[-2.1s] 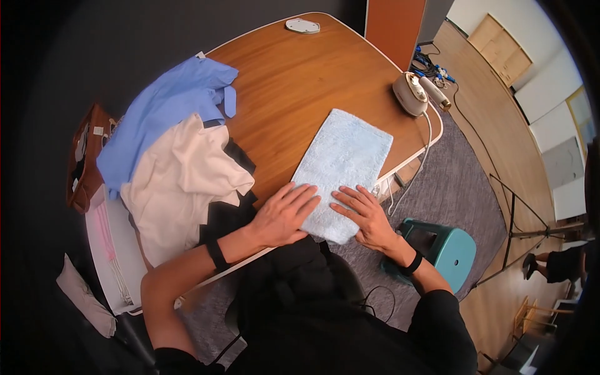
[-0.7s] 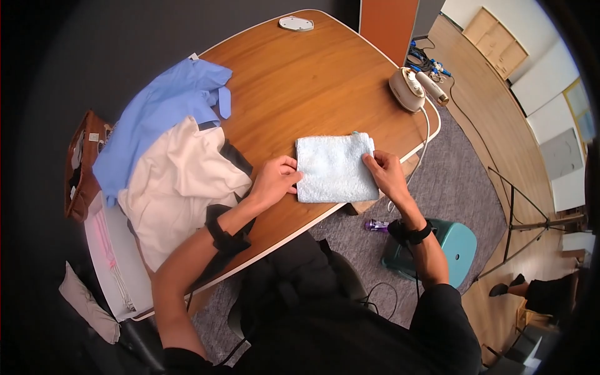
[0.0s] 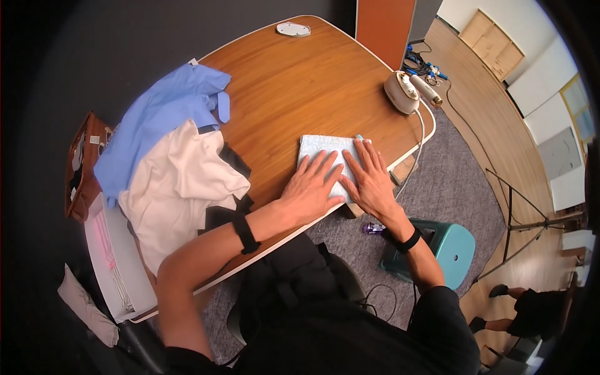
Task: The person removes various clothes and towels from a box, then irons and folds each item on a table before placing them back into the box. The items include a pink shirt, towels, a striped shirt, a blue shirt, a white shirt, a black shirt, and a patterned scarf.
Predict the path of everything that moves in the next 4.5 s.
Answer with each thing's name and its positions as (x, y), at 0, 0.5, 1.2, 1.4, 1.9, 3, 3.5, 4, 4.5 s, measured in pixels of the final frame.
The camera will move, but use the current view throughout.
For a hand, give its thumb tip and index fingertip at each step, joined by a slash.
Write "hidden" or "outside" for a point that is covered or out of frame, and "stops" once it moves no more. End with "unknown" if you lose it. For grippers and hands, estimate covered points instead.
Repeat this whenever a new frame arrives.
light blue towel: (333, 159) (336, 162) (329, 176) (312, 187) (252, 274) (128, 284) (125, 285) (119, 287) (119, 287)
left hand: (338, 199)/(338, 165) (340, 211)/(338, 169) (318, 236)/(330, 198) (310, 226)/(317, 205) (212, 292)/(227, 289) (116, 290)/(104, 279) (119, 298)/(109, 281) (136, 270)/(128, 255) (132, 250)/(125, 235)
right hand: (343, 177)/(348, 151) (346, 175)/(349, 149) (366, 208)/(351, 191) (342, 224)/(328, 209) (285, 252)/(283, 240) (263, 197)/(260, 189) (263, 196)/(261, 189) (260, 200)/(256, 195) (259, 202)/(256, 197)

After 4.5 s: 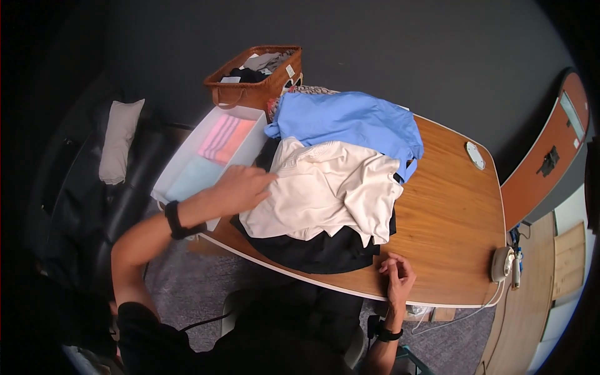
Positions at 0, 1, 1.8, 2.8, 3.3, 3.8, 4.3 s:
blue button-up shirt: (347, 122) (356, 125) (462, 106) (437, 242) (445, 257) (445, 257) (437, 272)
left hand: (267, 188)/(274, 172) (315, 95)/(311, 89) (497, 7)/(491, 2) (407, 316)/(420, 309) (423, 223)/(434, 180) (436, 203)/(452, 201) (476, 271)/(504, 260)
right hand: (390, 260)/(388, 254) (388, 261)/(387, 255) (407, 260)/(405, 255) (423, 296)/(454, 275) (457, 309)/(463, 299) (466, 323)/(482, 313) (465, 288)/(478, 275)

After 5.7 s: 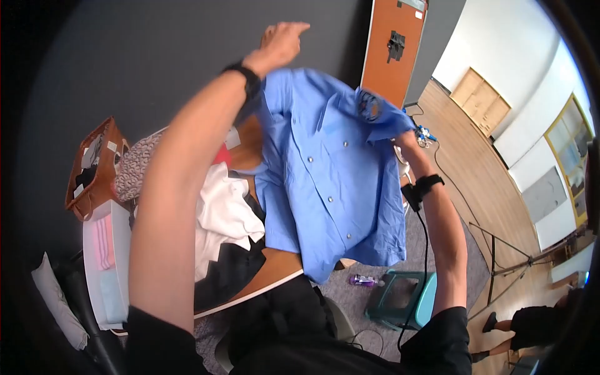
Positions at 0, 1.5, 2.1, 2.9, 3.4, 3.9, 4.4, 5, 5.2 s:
blue button-up shirt: (328, 173) (306, 181) (310, 179) (306, 180) (306, 180) (311, 184) (314, 190) (309, 193) (310, 197)
small white iron: (403, 161) (403, 161) (403, 161) (403, 161) (403, 161) (403, 161) (403, 161) (407, 157) (415, 142)
left hand: (299, 43)/(306, 31) (248, 183)/(252, 163) (253, 142)/(257, 136) (258, 147)/(261, 138) (241, 149)/(244, 141) (328, 248)/(334, 220) (322, 266)/(335, 236) (311, 281)/(333, 253) (302, 289)/(332, 268)
right hand: (384, 128)/(388, 119) (301, 172)/(308, 159) (343, 199)/(355, 177) (340, 189)/(347, 169) (358, 190)/(377, 173) (372, 216)/(379, 199) (416, 192)/(423, 180) (417, 157)/(419, 146) (427, 150)/(429, 135)

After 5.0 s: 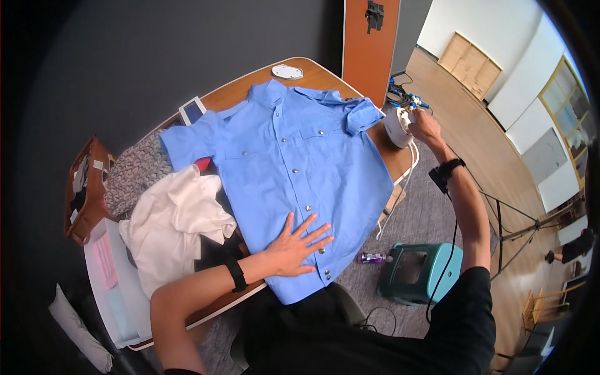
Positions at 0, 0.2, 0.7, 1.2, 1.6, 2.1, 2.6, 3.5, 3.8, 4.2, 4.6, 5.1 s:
blue button-up shirt: (298, 178) (300, 181) (299, 174) (297, 173) (301, 179) (301, 169) (305, 175) (303, 173) (299, 165) (301, 173) (303, 182) (302, 180)
small white iron: (399, 127) (406, 110) (384, 126) (391, 124) (365, 158) (363, 161) (366, 163) (365, 163) (373, 160) (377, 148) (351, 156) (389, 149)
left hand: (313, 270)/(332, 238) (305, 280)/(333, 254) (322, 185)/(340, 166) (323, 98)/(334, 87) (340, 104)/(346, 99) (360, 109)/(359, 106) (373, 119)/(380, 117) (335, 103)/(341, 94) (320, 189)/(325, 165) unknown
right hand: (411, 125)/(411, 114) (421, 117)/(420, 101) (399, 126)/(390, 109) (408, 132)/(396, 111) (387, 163)/(373, 139) (385, 168)/(375, 144) (385, 170)/(376, 145) (387, 171)/(378, 144) (389, 166)/(383, 139) (390, 151)/(381, 127) (368, 152)/(359, 131) (400, 150)/(397, 130)

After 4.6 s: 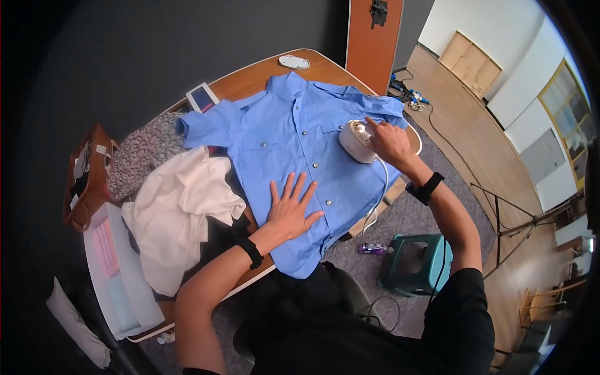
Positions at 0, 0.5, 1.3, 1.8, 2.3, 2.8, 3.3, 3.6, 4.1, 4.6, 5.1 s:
blue button-up shirt: (313, 164) (312, 163) (312, 162) (305, 165) (301, 162) (305, 162) (312, 161) (313, 161) (312, 155) (310, 150) (309, 151)
small white iron: (359, 141) (395, 135) (402, 155) (322, 132) (324, 117) (323, 97) (379, 125) (384, 143) (380, 131) (372, 132) (380, 146)
left hand: (320, 215)/(313, 183) (320, 213)/(312, 182) (314, 232)/(306, 199) (289, 276)/(295, 230) (274, 263)/(295, 229) (279, 264)/(297, 229) (267, 236)/(292, 217) (283, 184)/(291, 166) unknown
right hand: (376, 137)/(367, 117) (406, 136)/(403, 118) (412, 154)/(403, 133) (333, 124)/(324, 109) (328, 112)/(321, 94) (328, 93)/(322, 82) (387, 123)/(379, 105) (393, 144)/(387, 123) (392, 134)/(387, 115) (389, 140)/(383, 120) (395, 157)/(387, 132)

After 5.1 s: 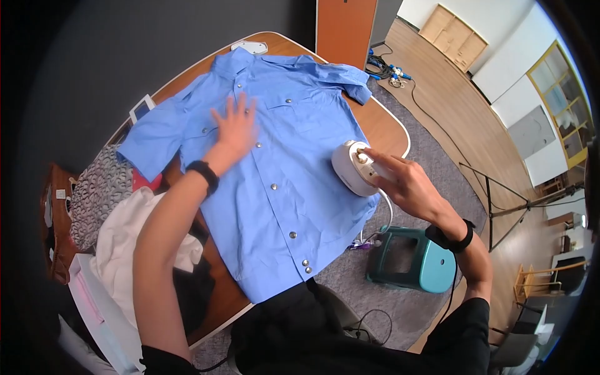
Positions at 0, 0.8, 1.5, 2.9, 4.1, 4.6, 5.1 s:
blue button-up shirt: (270, 164) (270, 175) (261, 177) (241, 189) (249, 187) (253, 186) (240, 174)
small white iron: (357, 167) (383, 145) (336, 164) (240, 249) (250, 234) (211, 271) (236, 216)
left hand: (260, 130)/(253, 103) (256, 300)/(251, 271) (247, 303)/(246, 289) (242, 307)/(244, 295) (222, 312)/(220, 305) (254, 319)/(248, 297) (250, 316)/(248, 295)
right hand: (378, 181)/(366, 148) (392, 155)/(381, 126) (351, 166)/(336, 140) (256, 250)/(231, 221) (264, 235)/(246, 206) (231, 274)/(207, 248) (246, 216)/(236, 191)

